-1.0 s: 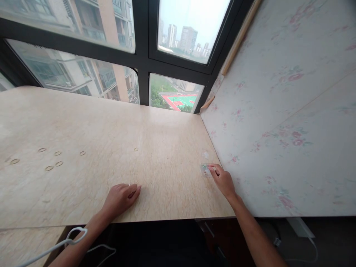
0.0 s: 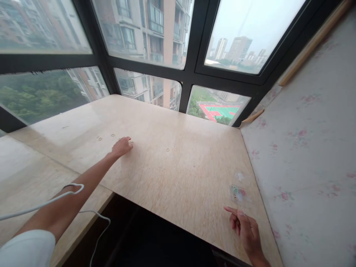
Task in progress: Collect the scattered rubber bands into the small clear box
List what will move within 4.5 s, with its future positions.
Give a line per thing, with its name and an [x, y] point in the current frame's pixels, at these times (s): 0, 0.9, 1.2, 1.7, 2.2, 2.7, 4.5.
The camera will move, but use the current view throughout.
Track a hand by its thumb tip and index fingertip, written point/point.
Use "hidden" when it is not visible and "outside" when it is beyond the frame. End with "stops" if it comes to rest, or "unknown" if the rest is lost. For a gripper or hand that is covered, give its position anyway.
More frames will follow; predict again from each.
yellow rubber band: [132, 142] [143, 144] [173, 146] [243, 185] hidden hidden hidden
left hand: [132, 145]/[131, 141] [140, 146]/[142, 145] [170, 148]/[172, 146] [234, 183]/[238, 185] [237, 194]/[243, 193] [216, 190]/[216, 193] unknown
right hand: [239, 212]/[225, 209] [236, 211]/[225, 217] [237, 209]/[225, 214] [236, 207]/[224, 208] [235, 208]/[223, 207] [237, 209]/[225, 206] [113, 137]/[114, 140]

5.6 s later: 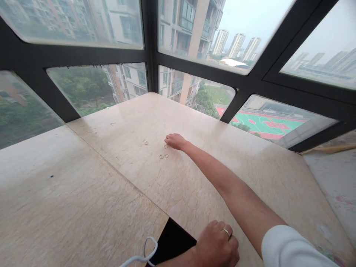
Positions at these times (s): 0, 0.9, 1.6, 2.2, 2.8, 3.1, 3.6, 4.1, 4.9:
yellow rubber band: [165, 141] [241, 176] outside hidden hidden hidden hidden hidden hidden
yellow rubber band: [161, 156] [161, 156] [161, 156] [161, 156] [161, 156] [161, 156] [176, 162] [194, 169] outside
right hand: [168, 142]/[168, 144] [232, 169]/[234, 172] outside outside outside outside outside outside outside

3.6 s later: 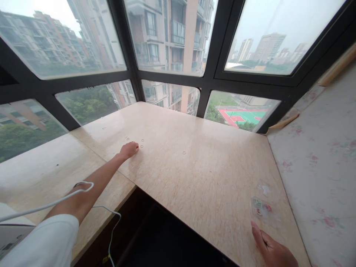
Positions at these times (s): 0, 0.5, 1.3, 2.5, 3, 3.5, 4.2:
yellow rubber band: [147, 149] [158, 152] [277, 209] hidden hidden hidden hidden
yellow rubber band: [184, 152] [184, 152] [184, 152] [184, 152] [188, 156] [200, 158] [276, 209]
left hand: [138, 149]/[138, 151] [158, 152]/[157, 152] [278, 211]/[279, 213] [215, 181]/[216, 181] [216, 183]/[213, 186] [215, 179]/[217, 181] [218, 180]/[219, 180]
right hand: [251, 228]/[250, 232] [253, 227]/[253, 240] [260, 227]/[263, 249] [185, 154]/[186, 149] [189, 157]/[189, 156] [200, 156]/[201, 158] [278, 207]/[273, 206]

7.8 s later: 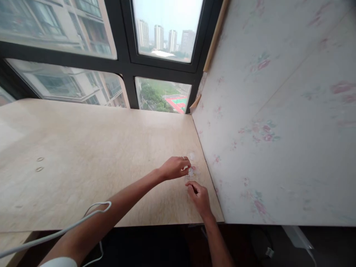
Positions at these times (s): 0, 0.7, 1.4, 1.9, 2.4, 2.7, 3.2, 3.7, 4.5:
yellow rubber band: [39, 169] [39, 169] [39, 169] [39, 169] [43, 173] [61, 173] [108, 167] [181, 177] hidden
left hand: [187, 168]/[188, 170] [178, 172]/[183, 172] [117, 210]/[126, 207] [124, 227]/[124, 224] [127, 230]/[123, 227] [124, 229]/[120, 228] [120, 228]/[125, 222] [118, 224]/[127, 219] [120, 223]/[128, 218]
right hand: [190, 186]/[185, 186] [191, 185]/[186, 185] [149, 186]/[148, 185] [47, 181]/[45, 173] [41, 173]/[50, 174] [61, 175]/[64, 173] [106, 166]/[108, 170] [179, 176]/[180, 184] [199, 179]/[199, 185]

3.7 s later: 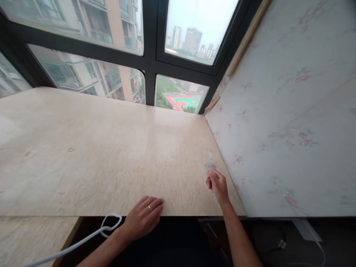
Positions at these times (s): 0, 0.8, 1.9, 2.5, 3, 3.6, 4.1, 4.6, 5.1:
yellow rubber band: [56, 150] [56, 150] [56, 150] [71, 149] [99, 143] [189, 152] [220, 166] hidden hidden
left hand: [158, 211]/[165, 208] [158, 211]/[165, 206] [75, 152]/[73, 148] [69, 153]/[69, 156] [98, 144]/[97, 146] [188, 152]/[186, 156] [220, 167]/[220, 168] [207, 159]/[208, 160] [187, 164]/[189, 163]
right hand: [208, 171]/[209, 179] [224, 175]/[222, 181] [216, 184]/[215, 188] unknown

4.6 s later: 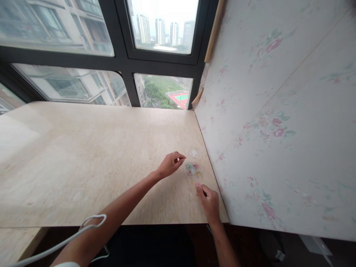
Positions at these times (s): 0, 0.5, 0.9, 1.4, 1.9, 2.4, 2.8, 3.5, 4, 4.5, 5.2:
clear plastic box lid: [194, 153] [194, 153] [192, 150] [186, 142] [169, 162] [186, 169] [194, 169] [195, 170] [194, 171] stops
left hand: [184, 160]/[186, 160] [160, 167]/[164, 166] [159, 169]/[163, 172] [160, 169]/[164, 171] [159, 175]/[153, 155] [177, 180]/[173, 157] [190, 178]/[189, 159] [192, 178]/[191, 160] [191, 179]/[192, 165] [191, 179]/[193, 167] [191, 181]/[187, 160]
right hand: [197, 186]/[201, 198] [199, 181]/[200, 193] [187, 155]/[189, 145] [179, 146]/[184, 134] [173, 162]/[173, 148] [185, 178]/[187, 157] [197, 175]/[197, 159] [200, 175]/[199, 160] [200, 175]/[194, 166] [200, 176]/[194, 168] [194, 181]/[192, 167]

